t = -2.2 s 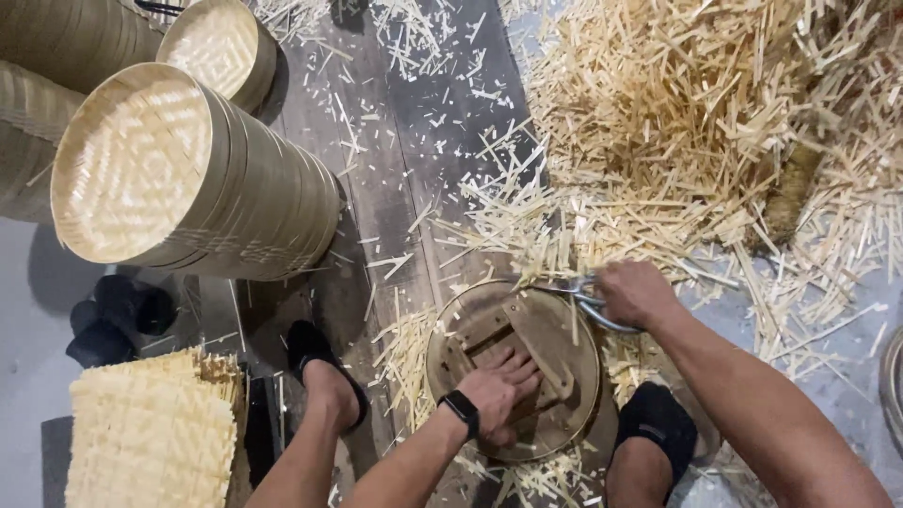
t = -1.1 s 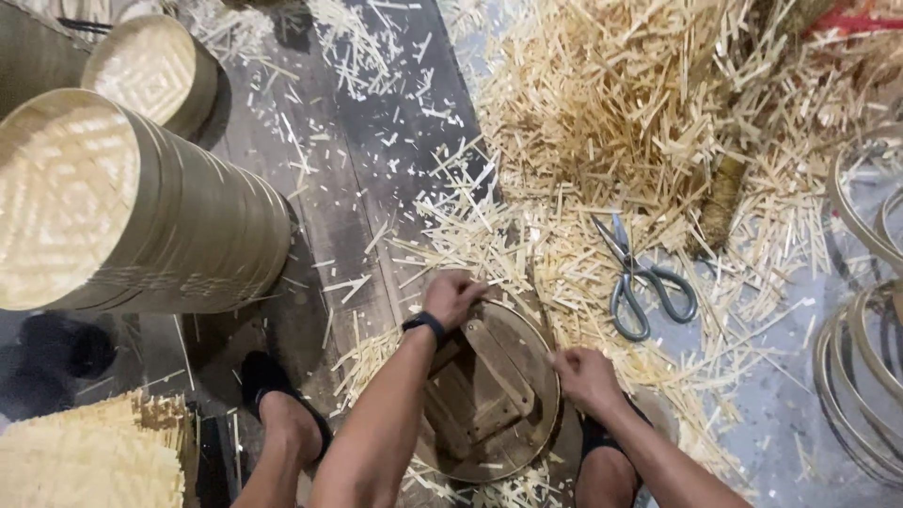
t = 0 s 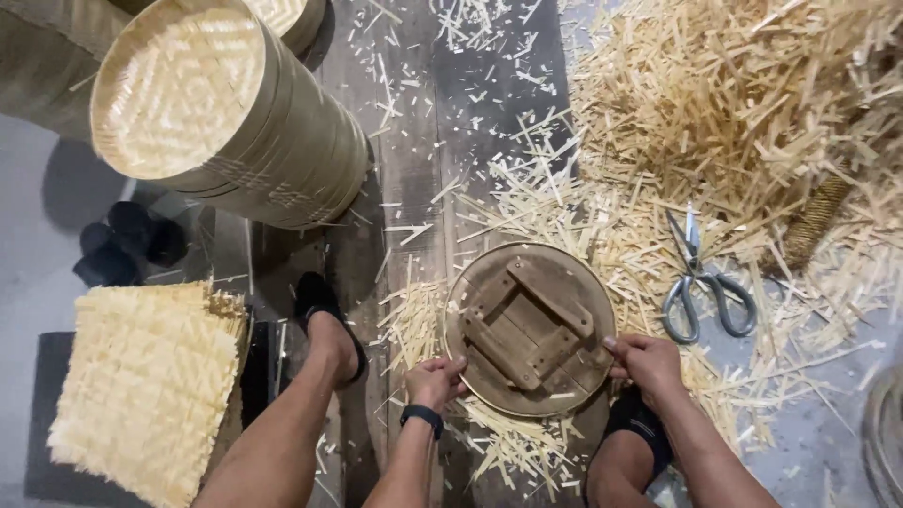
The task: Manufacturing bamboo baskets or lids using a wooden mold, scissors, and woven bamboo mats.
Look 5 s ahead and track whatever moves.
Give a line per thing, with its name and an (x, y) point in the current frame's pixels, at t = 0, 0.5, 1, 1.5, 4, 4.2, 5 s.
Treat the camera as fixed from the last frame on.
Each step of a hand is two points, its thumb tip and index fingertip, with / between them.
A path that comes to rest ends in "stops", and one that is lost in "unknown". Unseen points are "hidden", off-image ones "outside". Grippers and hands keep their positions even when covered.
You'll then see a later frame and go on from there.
round wooden mold: (529, 329) (523, 318) (556, 262) (609, 332) hidden hidden hidden
round woven bamboo basket: (529, 332) (524, 320) (545, 249) (439, 221) (147, 90) stops
square woven bamboo mat: (144, 392) (144, 392) (144, 392) (144, 392) (97, 401) (40, 414) (510, 308)
left hand: (461, 361)/(453, 365) (487, 391)/(477, 392) (514, 312)/(493, 282) (360, 201)/(371, 220) (146, 414)/(148, 415) (96, 404)/(92, 425) (431, 299)/(418, 301)
right hand: (606, 341)/(607, 346) (602, 343)/(607, 351) (581, 275)/(557, 267) (619, 325)/(585, 309) unknown

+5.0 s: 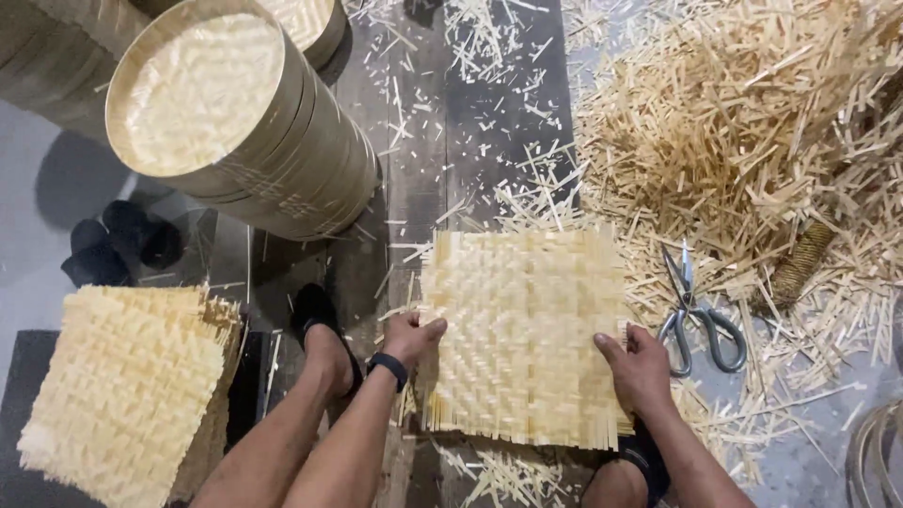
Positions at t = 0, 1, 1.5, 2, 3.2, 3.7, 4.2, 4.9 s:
square woven bamboo mat: (525, 339) (529, 331) (505, 323) (511, 307) (525, 324) stops
bamboo hoop: hidden hidden hidden outside (550, 385) (582, 405) (585, 399) (561, 296)
left hand: (444, 322)/(429, 322) (447, 327)/(429, 321) (530, 390)/(512, 318) (519, 393)/(506, 320) (476, 290)/(485, 293) (485, 304)/(485, 338) (482, 303)/(485, 332) (521, 352)/(520, 373)
right hand: (597, 341)/(613, 350) (525, 369)/(526, 323) (574, 348)/(574, 316) outside (585, 299)/(592, 232) (526, 297)/(584, 299) (572, 270)/(619, 296) (722, 216)/(699, 220)

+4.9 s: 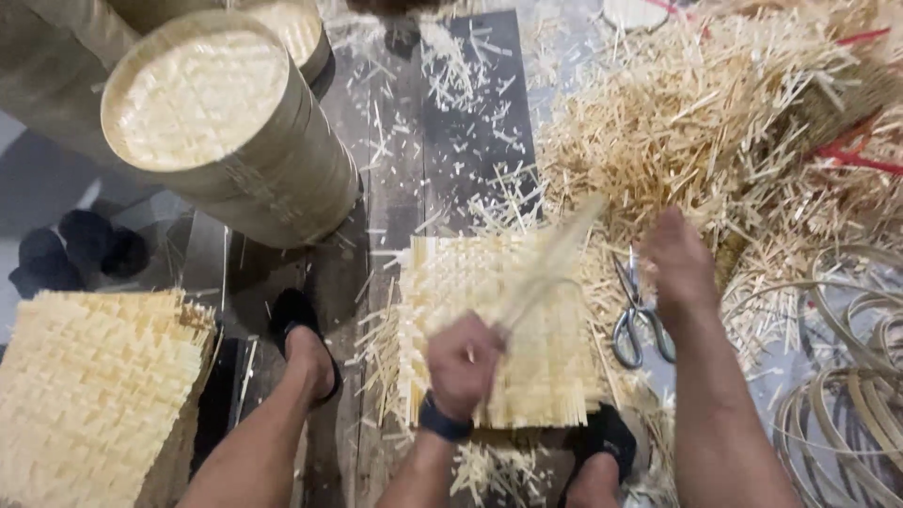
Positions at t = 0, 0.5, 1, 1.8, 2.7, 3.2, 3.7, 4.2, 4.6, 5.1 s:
bamboo hoop: (536, 282) (523, 328) (520, 307) (511, 283) (491, 318) (493, 321) (495, 331) (505, 315) (497, 302) (494, 314)
left hand: (504, 331)/(503, 353) (409, 261)/(434, 274) (416, 277)/(425, 292) (399, 278)/(422, 282) (411, 327)/(411, 317) (416, 335)/(412, 322) (433, 314)/(424, 296) (480, 231)/(482, 230) (482, 226)/(476, 240) (477, 233)/(469, 249)
right hand: (655, 213)/(636, 223) (629, 254)/(601, 261) (622, 255)/(602, 256) (617, 257)/(602, 248) (564, 308)/(570, 303) (565, 312)/(574, 305) (545, 333)/(559, 308) (464, 344)/(469, 311) (504, 221)/(501, 230) (538, 242)/(539, 269)

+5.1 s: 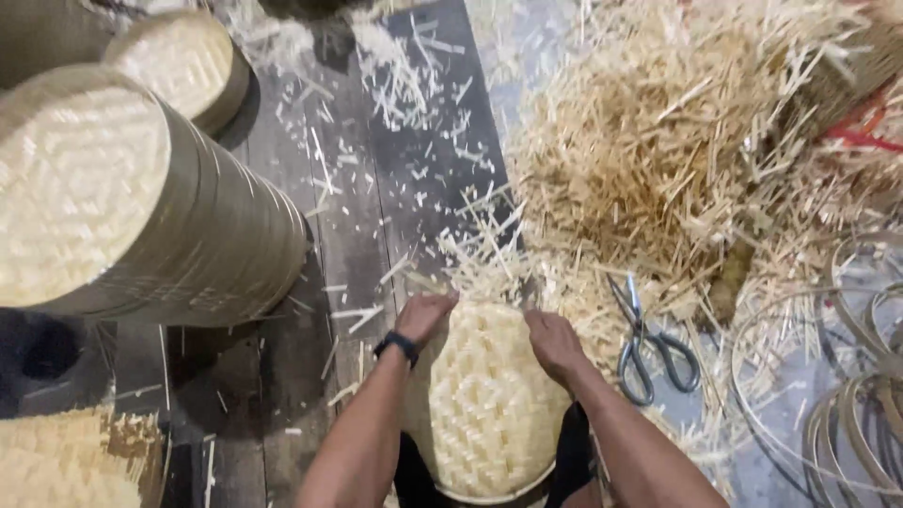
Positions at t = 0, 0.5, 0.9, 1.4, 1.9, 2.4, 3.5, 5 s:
metal scissors: (639, 334) (639, 334) (639, 334) (639, 334) (639, 334) (630, 327) (588, 358) (552, 333)
round wooden mold: hidden hidden hidden hidden (473, 378) (475, 385) (487, 391) (486, 388)
square woven bamboo mat: (487, 395) (476, 401) (475, 372) (474, 370) (473, 373) (475, 379) (487, 391) (486, 388)
bamboo hoop: (487, 399) (476, 404) (475, 376) (474, 374) (473, 379) (475, 385) (487, 391) (486, 388)
left hand: (453, 297)/(447, 313) (406, 327)/(402, 345) (364, 369)/(357, 369) (367, 357)/(391, 362) (383, 362)/(384, 363) (495, 340)/(432, 335) (534, 411)/(513, 345) (541, 416)/(492, 360)
right hand: (528, 305)/(533, 331) (532, 314)/(535, 332) (592, 343)/(593, 352) (577, 325)/(559, 341) (574, 336)/(566, 343) (669, 371)/(683, 355) (599, 375)/(614, 363) (571, 352)/(596, 335)

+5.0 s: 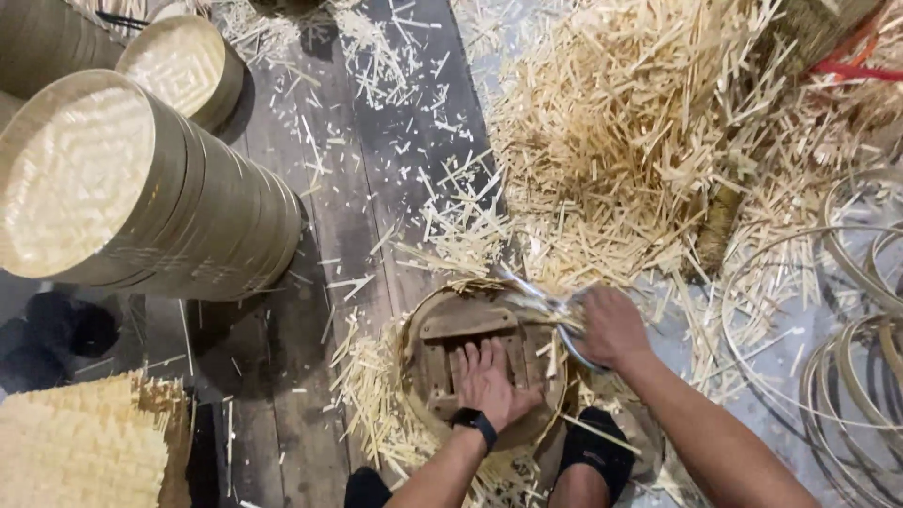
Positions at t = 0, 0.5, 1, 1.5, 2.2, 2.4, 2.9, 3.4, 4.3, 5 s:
metal scissors: (556, 310) (555, 305) (579, 318) (580, 326) (540, 307) (589, 322) (588, 322) (581, 323) (570, 328) (639, 301)
round wooden mold: (483, 367) (484, 370) (479, 375) (477, 378) (481, 375) (475, 371) (481, 365) (484, 374) (485, 387) (494, 392)
square woven bamboo mat: (483, 367) (484, 370) (476, 375) (475, 378) (478, 374) (475, 367) (481, 361) (484, 371) (485, 387) (494, 392)
bamboo hoop: (483, 367) (484, 370) (479, 375) (477, 378) (481, 375) (475, 371) (481, 365) (484, 374) (485, 387) (494, 392)
left hand: (538, 394)/(490, 339) (524, 422)/(499, 351) (488, 413)/(503, 360) (532, 400)/(491, 329) (516, 436)/(513, 352) (514, 414)/(493, 353) (546, 394)/(494, 342) (540, 427)/(504, 357) (485, 465)/(509, 397) (500, 292)/(488, 294)
right hand: (571, 329)/(598, 311) (575, 318)/(593, 302) (585, 329)/(602, 324) (586, 335)/(605, 325) (566, 324)/(586, 318) (602, 334)/(613, 321) (588, 337)/(614, 331) (589, 332)/(608, 318) (579, 338)/(602, 322) (600, 355)/(606, 345)

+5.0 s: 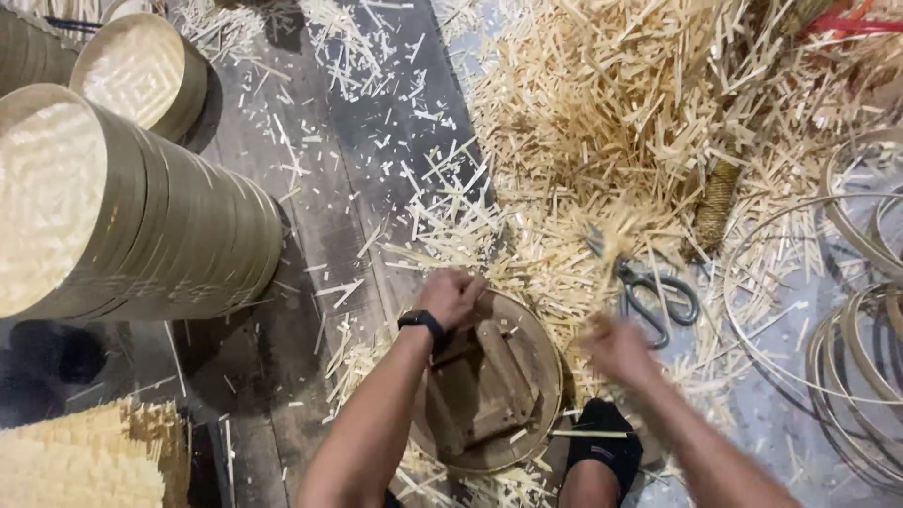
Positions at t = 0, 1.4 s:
round wooden mold: (483, 381) (473, 337)
square woven bamboo mat: (483, 381) (473, 337)
bamboo hoop: (483, 381) (473, 337)
left hand: (482, 280)/(470, 282) (445, 413)/(433, 409)
right hand: (587, 334)/(593, 324) (550, 345)/(552, 348)

